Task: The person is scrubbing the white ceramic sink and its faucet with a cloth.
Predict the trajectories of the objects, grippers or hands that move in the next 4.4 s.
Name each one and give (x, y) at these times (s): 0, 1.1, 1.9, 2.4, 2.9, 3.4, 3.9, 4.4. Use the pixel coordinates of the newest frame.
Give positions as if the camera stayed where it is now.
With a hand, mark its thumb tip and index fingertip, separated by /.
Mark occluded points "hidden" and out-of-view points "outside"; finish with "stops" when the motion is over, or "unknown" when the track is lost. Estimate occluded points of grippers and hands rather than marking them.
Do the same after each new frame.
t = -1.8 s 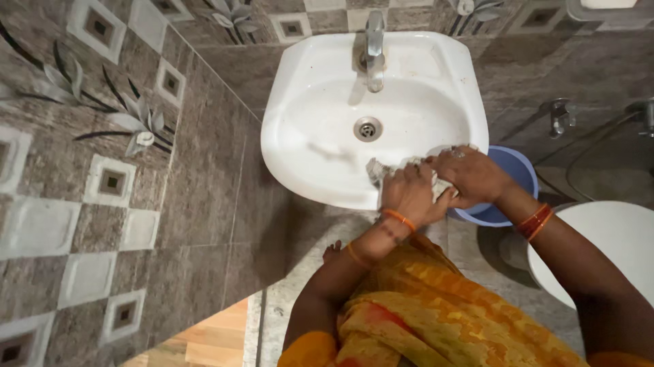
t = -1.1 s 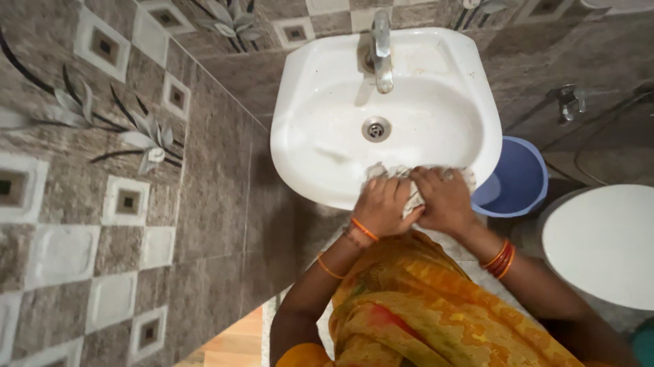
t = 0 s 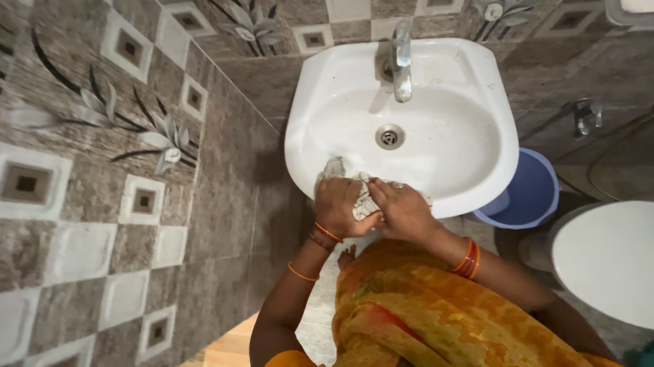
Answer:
white patterned cleaning cloth: (364, 196) (414, 202) (383, 187) (439, 184) (398, 205) (326, 179) (338, 183) (433, 204)
left hand: (380, 212)/(363, 185) (419, 218)/(408, 187) (390, 196)/(385, 180) (452, 192)/(433, 194) (411, 226)/(393, 195) (329, 197)/(326, 171) (349, 202)/(334, 181) (460, 221)/(423, 195)
right hand: (380, 218)/(372, 181) (423, 224)/(416, 186) (376, 219)/(383, 189) (441, 224)/(440, 175) (404, 227)/(403, 191) (326, 220)/(339, 171) (348, 211)/(346, 174) (443, 226)/(436, 192)

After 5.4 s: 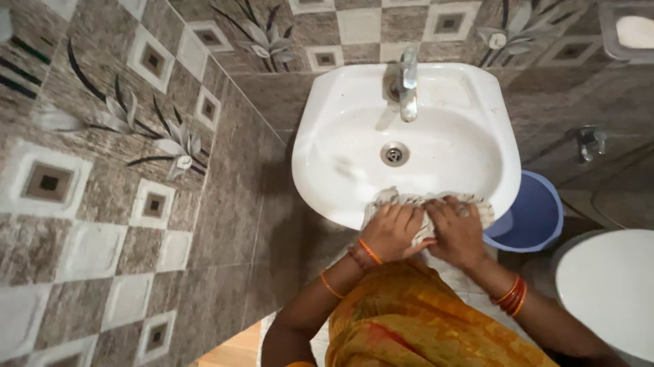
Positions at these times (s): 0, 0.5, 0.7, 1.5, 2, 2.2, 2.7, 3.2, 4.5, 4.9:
white patterned cleaning cloth: (425, 216) (339, 204) (340, 203) (463, 212) (469, 207) (444, 212) (348, 204) (346, 201) (453, 218) (371, 213)
left hand: (432, 242)/(419, 208) (340, 236)/(336, 196) (344, 234)/(338, 195) (482, 232)/(449, 206) (484, 230)/(465, 203) (452, 237)/(437, 205) (348, 231)/(347, 195) (352, 222)/(345, 195) (464, 237)/(446, 210) (379, 232)/(366, 208)
right hand: (428, 240)/(426, 205) (347, 232)/(348, 191) (346, 231)/(349, 193) (477, 236)/(459, 197) (470, 229)/(464, 191) (445, 236)/(443, 201) (350, 235)/(356, 193) (353, 228)/(356, 195) (459, 240)/(449, 202) (377, 240)/(379, 200)

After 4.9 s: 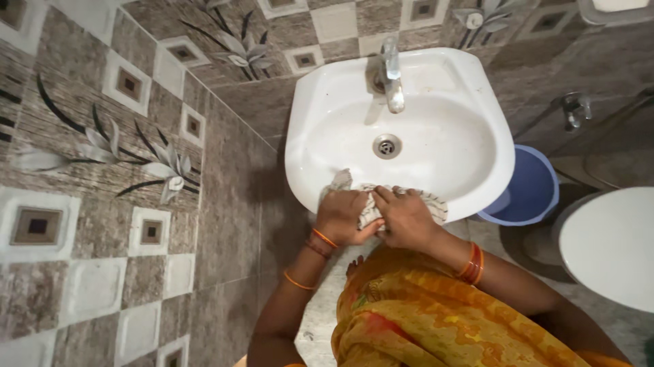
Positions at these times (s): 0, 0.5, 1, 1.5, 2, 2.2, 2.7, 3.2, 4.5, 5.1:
white patterned cleaning cloth: (371, 205) (340, 193) (397, 211) (476, 180) (448, 207) (409, 216) (340, 203) (359, 210) (466, 194) (354, 205)
left hand: (382, 222)/(366, 201) (350, 213)/(340, 186) (411, 226)/(388, 202) (502, 197)/(470, 181) (461, 229)/(438, 199) (418, 239)/(401, 209) (342, 234)/(335, 195) (375, 235)/(351, 200) (485, 220)/(461, 195) (358, 237)/(348, 201)
right hand: (381, 231)/(377, 191) (350, 226)/(351, 189) (415, 233)/(406, 196) (495, 197)/(475, 170) (455, 224)/(443, 193) (412, 243)/(410, 202) (352, 230)/(349, 191) (375, 236)/(366, 198) (480, 222)/(462, 181) (368, 236)/(362, 194)

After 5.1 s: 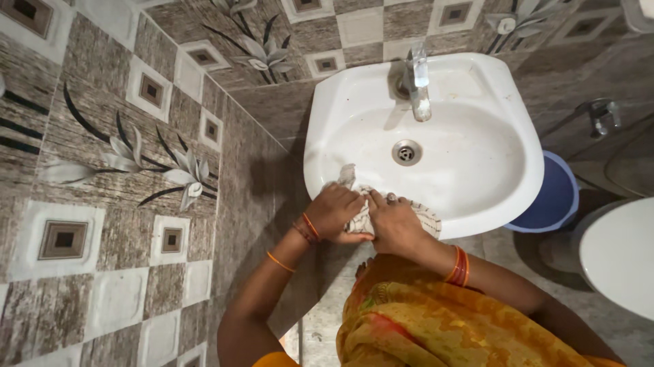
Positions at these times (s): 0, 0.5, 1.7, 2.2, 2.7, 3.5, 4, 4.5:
white patterned cleaning cloth: (366, 207) (369, 207) (481, 205) (401, 212) (362, 203) (458, 210) (500, 194) (431, 214)
left hand: (370, 240)/(361, 203) (381, 231)/(366, 198) (498, 227)/(478, 199) (404, 235)/(391, 205) (368, 226)/(360, 197) (476, 223)/(447, 204) (524, 210)/(494, 192) (436, 234)/(422, 204)
right hand: (379, 238)/(374, 196) (386, 236)/(378, 197) (492, 224)/(477, 189) (404, 235)/(403, 198) (367, 235)/(375, 196) (467, 236)/(464, 198) (510, 209)/(498, 183) (435, 241)/(436, 200)

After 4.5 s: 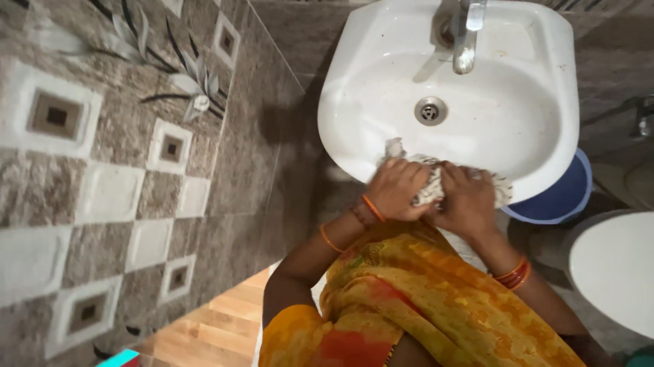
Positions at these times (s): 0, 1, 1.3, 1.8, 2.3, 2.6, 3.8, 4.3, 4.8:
white patterned cleaning cloth: (433, 180) (378, 168) (415, 186) (489, 184) (458, 189) (400, 177) (393, 177) (489, 189) (510, 182)
left hand: (433, 202)/(426, 169) (385, 193)/(373, 162) (428, 203)/(409, 175) (509, 204)/(481, 183) (460, 211)/(451, 181) (401, 201)/(394, 170) (404, 197)/(390, 167) (505, 210)/(474, 185) (526, 203)/(499, 179)
right hand: (430, 209)/(442, 168) (383, 199)/(389, 160) (424, 215)/(424, 174) (498, 206)/(487, 171) (459, 212)/(461, 171) (401, 203)/(407, 167) (403, 207)/(404, 167) (497, 213)/(486, 175) (512, 198)/(509, 169)

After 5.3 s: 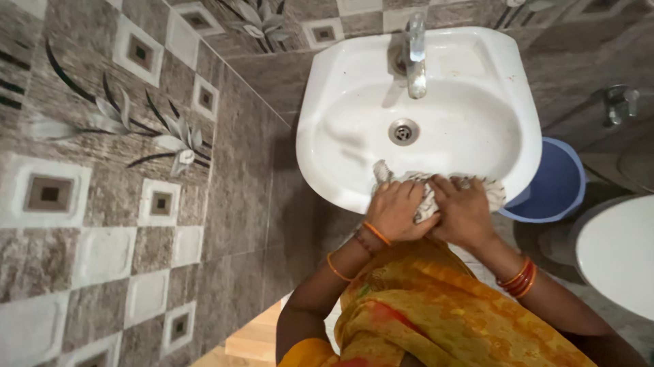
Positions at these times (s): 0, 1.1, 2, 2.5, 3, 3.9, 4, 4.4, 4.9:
white patterned cleaning cloth: (429, 195) (369, 185) (492, 177) (450, 195) (359, 184) (398, 198) (422, 198) (499, 177) (489, 179)
left hand: (437, 218)/(421, 187) (382, 207)/(365, 173) (510, 194)/(485, 178) (456, 220)/(439, 193) (355, 209)/(353, 175) (415, 218)/(391, 188) (443, 214)/(414, 189) (526, 198)/(497, 177) (506, 205)/(484, 180)
right hand: (435, 226)/(433, 183) (386, 213)/(379, 176) (500, 200)/(489, 166) (455, 216)/(447, 181) (360, 219)/(369, 187) (415, 222)/(405, 185) (439, 222)/(427, 186) (513, 197)/(497, 166) (495, 207)/(485, 166)

